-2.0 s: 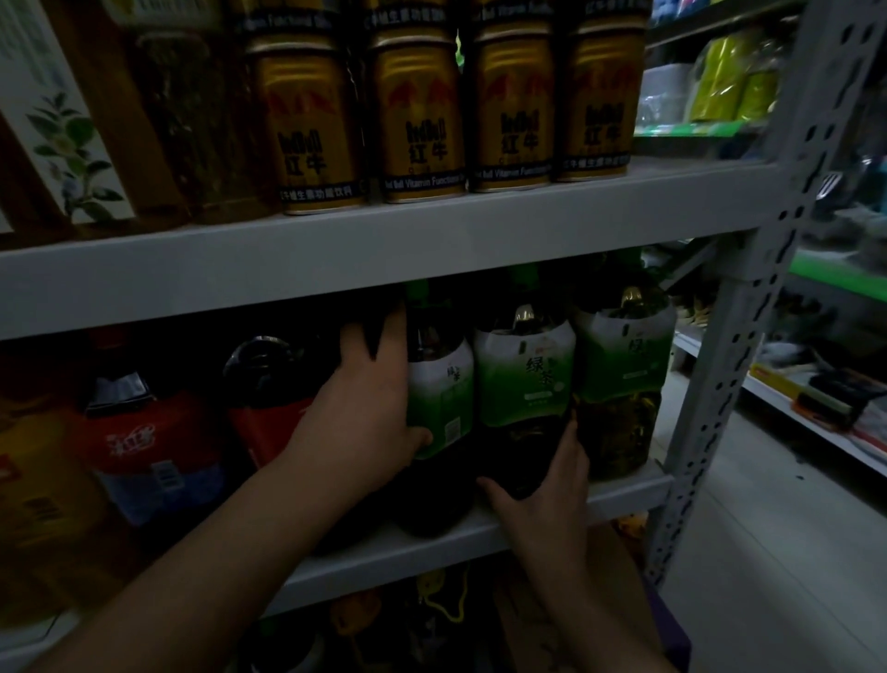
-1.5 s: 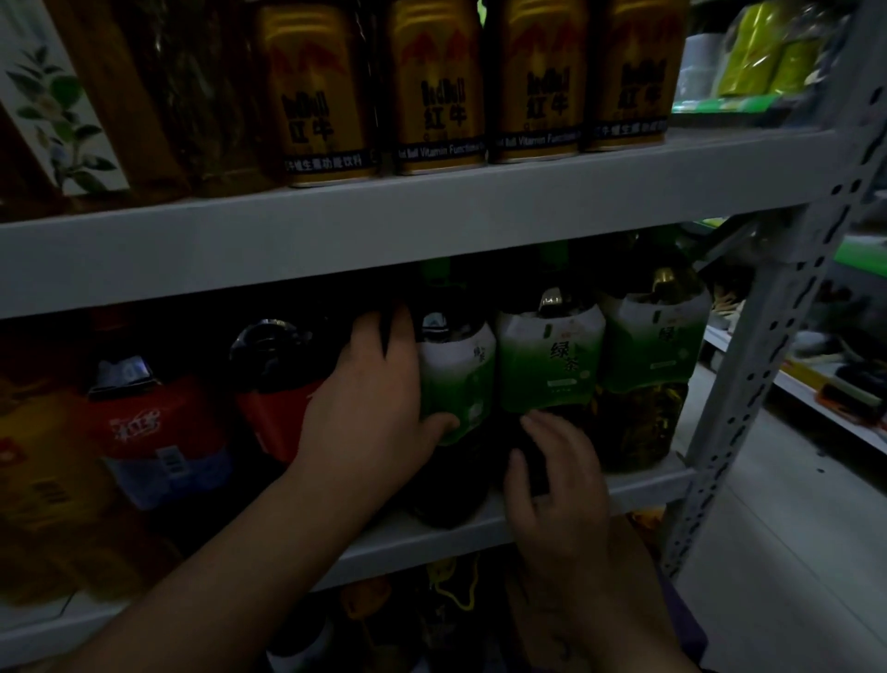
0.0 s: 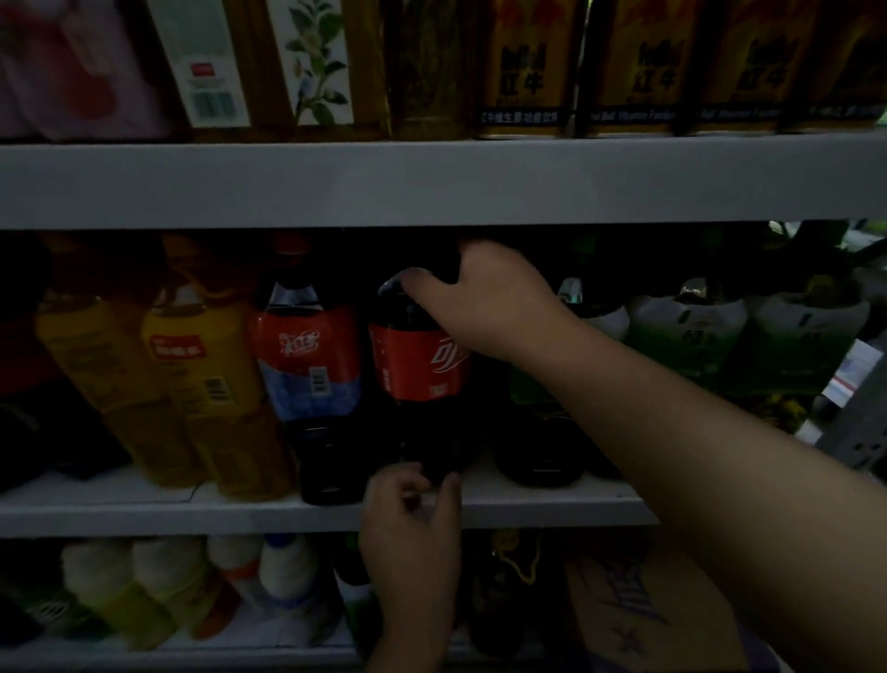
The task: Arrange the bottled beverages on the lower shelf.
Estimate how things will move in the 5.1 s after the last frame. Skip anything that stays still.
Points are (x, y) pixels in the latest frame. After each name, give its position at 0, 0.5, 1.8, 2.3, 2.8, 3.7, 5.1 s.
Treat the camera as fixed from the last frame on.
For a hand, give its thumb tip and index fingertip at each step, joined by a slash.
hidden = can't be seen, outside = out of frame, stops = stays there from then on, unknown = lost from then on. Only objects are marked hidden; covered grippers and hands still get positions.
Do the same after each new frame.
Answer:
large Coca-Cola bottle with white lettering: (423, 375) (430, 371) (393, 405) stops
iced tea bottle with red and blue label: (312, 375) (312, 375) (290, 375) (287, 384) (294, 395) (166, 453) (166, 453)
left hand: (451, 473)/(433, 477) (484, 440)/(398, 391) (382, 457)/(274, 426) (363, 483)/(264, 423) (340, 469)/(295, 418) (273, 449)/(183, 429) (271, 475)/(173, 435)
right hand: (404, 265)/(418, 267) (415, 248)/(449, 262) (276, 291)/(286, 299) (289, 318)/(326, 289) (298, 327)/(348, 287) (198, 322)/(185, 286) (162, 327)/(171, 323)

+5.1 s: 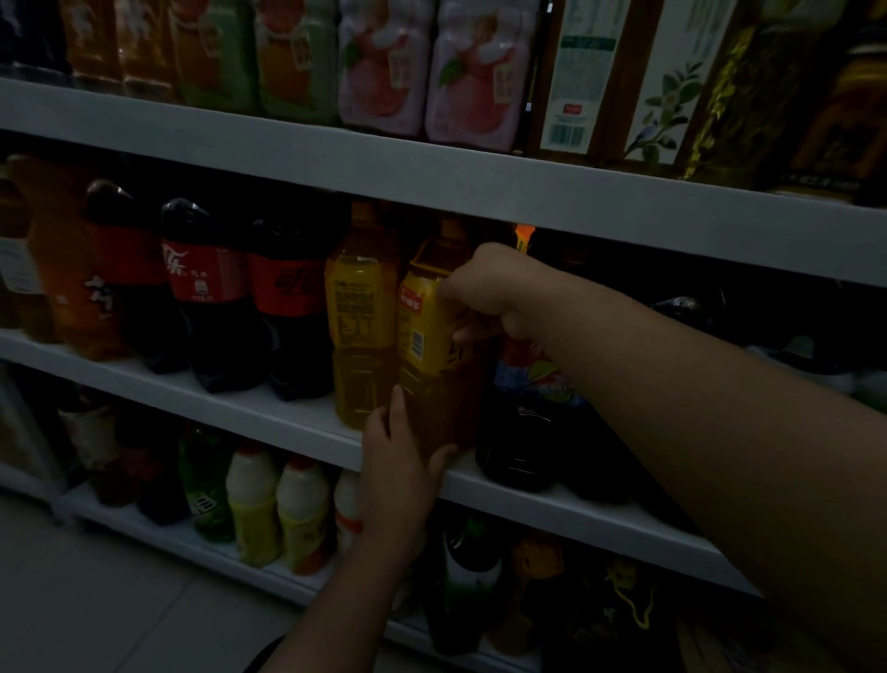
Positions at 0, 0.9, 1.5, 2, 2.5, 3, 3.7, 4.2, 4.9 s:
yellow-label tea bottle: (441, 340) (446, 344) (443, 362) stops
yellow-label tea bottle: (364, 316) (359, 312) (364, 311) (355, 328) (365, 324) (349, 340) stops
dark bottle with yellow handle: (617, 613) (617, 613) (617, 613) (617, 613) (617, 613) (617, 613) (600, 623) (598, 627) (616, 630)
left hand: (454, 438)/(391, 382) (380, 351)/(319, 328) (369, 362)/(322, 322) (392, 384)/(351, 338) (357, 394)/(314, 361) (357, 471)/(350, 448) (491, 581)/(477, 517) (493, 587)/(465, 514) (490, 600)/(470, 515)
right hand: (438, 293)/(447, 291) (421, 276)/(468, 287) (397, 287)/(408, 283) (332, 261)/(351, 263) (360, 265)/(357, 264) (456, 455)/(450, 444) (617, 599)/(619, 550) (605, 579)/(615, 563) (616, 560)/(640, 556)

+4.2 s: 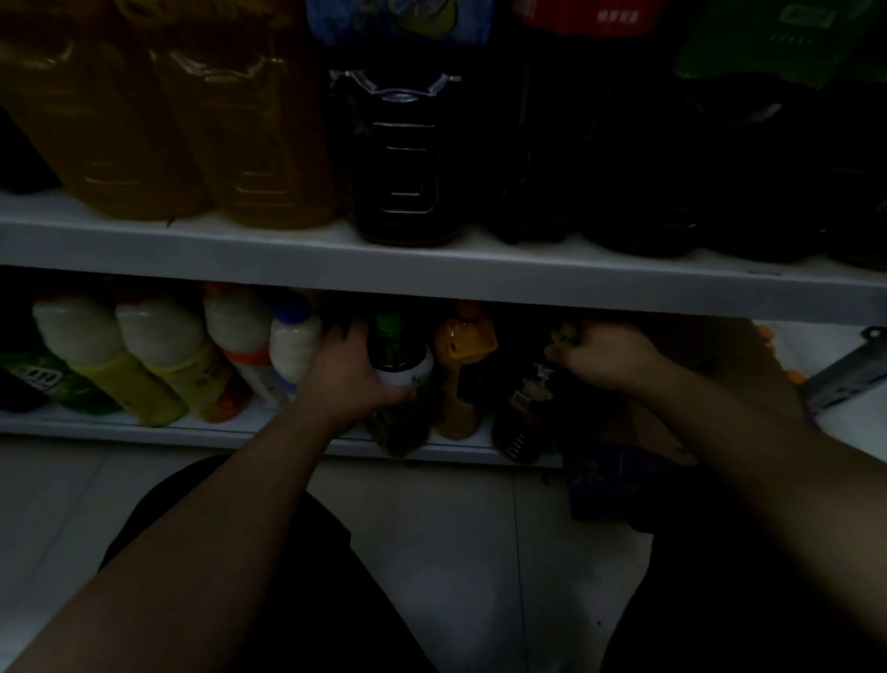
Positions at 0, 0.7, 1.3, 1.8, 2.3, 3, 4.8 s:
green-capped bottle with green and white label: (401, 382) (407, 382) (398, 376) (404, 374) (380, 384) stops
dark bottle with yellow handle: (538, 393) (557, 391) (552, 390) (544, 380) (554, 369) stops
white bottle with blue cap: (297, 351) (297, 351) (297, 351) (297, 351) (300, 353) (297, 353) (286, 376)
left hand: (417, 382)/(374, 313) (416, 395)/(381, 314) (421, 366)/(356, 313) (431, 374)/(362, 318) (360, 372)/(349, 329) (377, 378)/(360, 348) (269, 371)/(276, 351)
right hand: (544, 346)/(555, 328) (556, 322)/(584, 317) (567, 326)/(593, 344) (563, 324)/(577, 333) (459, 322)/(461, 296) (446, 313)/(470, 309) (283, 324)/(277, 285)

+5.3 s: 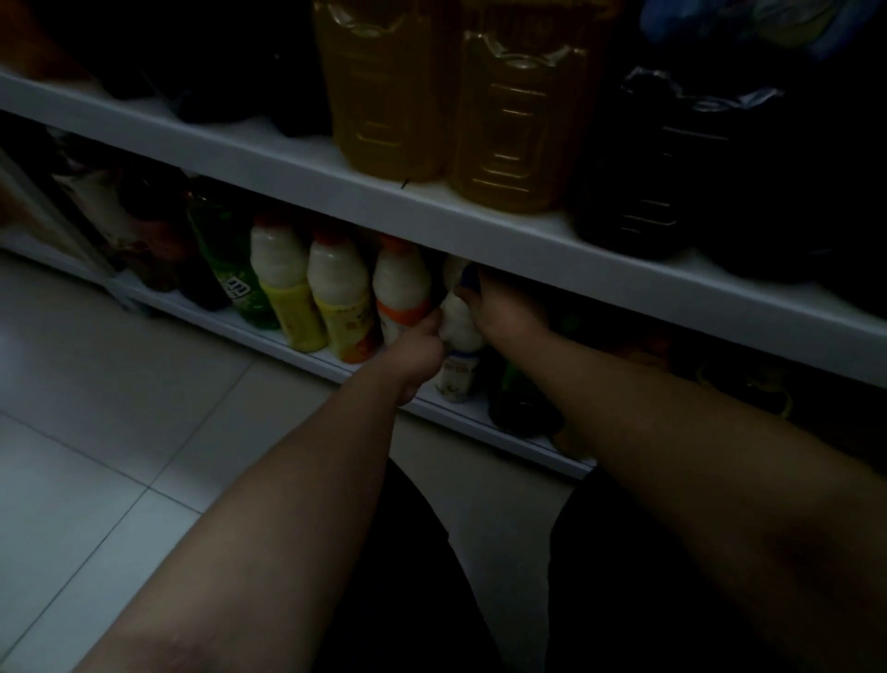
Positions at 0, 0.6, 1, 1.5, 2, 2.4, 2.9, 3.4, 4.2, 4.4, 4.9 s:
white bottle with blue cap: (460, 340) (454, 345) (438, 327) (402, 309) stops
white bottle with orange cap and label: (403, 298) (398, 298) (387, 294) (391, 309) (393, 308) (393, 309) (393, 321) (390, 323) (391, 320) (389, 320) (357, 309)
left hand: (447, 343)/(448, 304) (402, 330)/(400, 315) (331, 345)/(334, 325) (306, 270)/(297, 262) (348, 229)/(326, 199) (358, 260)/(347, 232) (349, 287)/(360, 257) (351, 308)/(351, 259) (350, 300)/(348, 258) (347, 302)/(342, 249) (332, 304)/(327, 291)
right hand: (457, 280)/(476, 261) (463, 298)/(491, 275) (455, 299)/(478, 309) (419, 285)/(399, 308) (388, 251)/(406, 249) (367, 280)/(407, 260) (371, 307)/(407, 277) (370, 307)/(407, 283) (374, 303)/(409, 285) (369, 308)/(407, 285) (332, 292)/(334, 282)

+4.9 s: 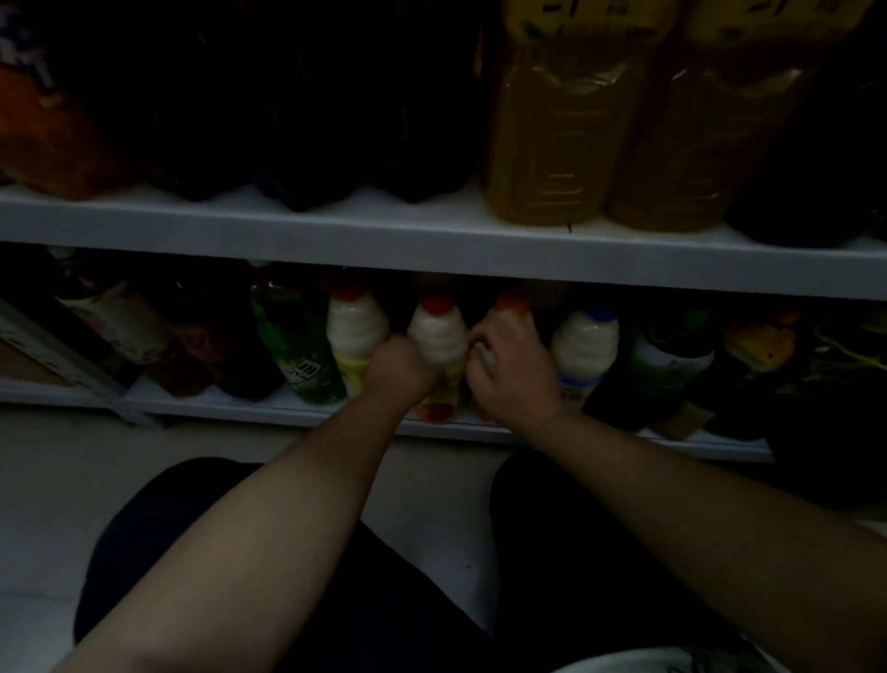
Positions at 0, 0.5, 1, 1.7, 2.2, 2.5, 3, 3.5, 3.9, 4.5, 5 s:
white bottle with orange cap and label: (502, 358) (502, 334) stops
smaller cola bottle with red label: (215, 340) (215, 340) (215, 340) (215, 340) (215, 340) (215, 340) (206, 335) (196, 342) (195, 342) (172, 333) (172, 333)
large cola bottle with black lettering: (423, 83) (423, 83) (423, 83) (423, 83) (423, 83) (423, 83) (423, 83) (423, 83) (423, 83) (423, 83) outside
left hand: (441, 359)/(421, 346) (338, 383)/(351, 357) (338, 378)/(345, 350) (307, 375)/(302, 374) (273, 344)/(263, 318) (274, 340)/(260, 323) (192, 344)/(177, 348) (162, 342)/(156, 340) (158, 321)/(148, 328) (264, 54)/outside (351, 150)/(241, 86)
right hand: (479, 349)/(476, 338) (312, 303)/(326, 271) (341, 295)/(336, 265) (310, 305)/(313, 271) (253, 268)/(263, 257) (261, 270)/(276, 269) (204, 323)/(183, 272) (165, 279)/(180, 282) (203, 342)/(194, 292) outside outside

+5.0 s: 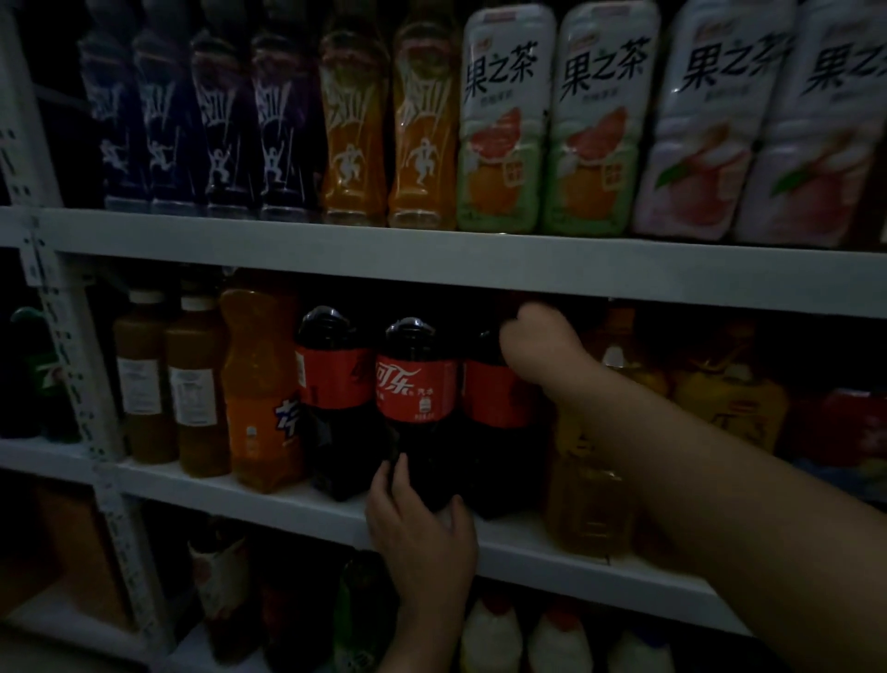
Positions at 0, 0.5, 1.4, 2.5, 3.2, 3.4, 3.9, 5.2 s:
large cola bottle with black lettering: (502, 400) (504, 401) (506, 408) (445, 400) stops
left hand: (459, 500)/(405, 462) (515, 512)/(473, 468) (532, 503)/(459, 452) (370, 461)/(330, 443) (356, 467)/(302, 431) (372, 473)/(301, 438) (350, 492)/(296, 434) (382, 487)/(345, 439)
right hand: (505, 322)/(507, 336) (500, 287)/(506, 276) (484, 296)/(503, 330) (355, 361)/(361, 303) (285, 297)/(308, 317) (302, 310)/(310, 326) (304, 327)/(328, 332) (475, 489)/(474, 457)

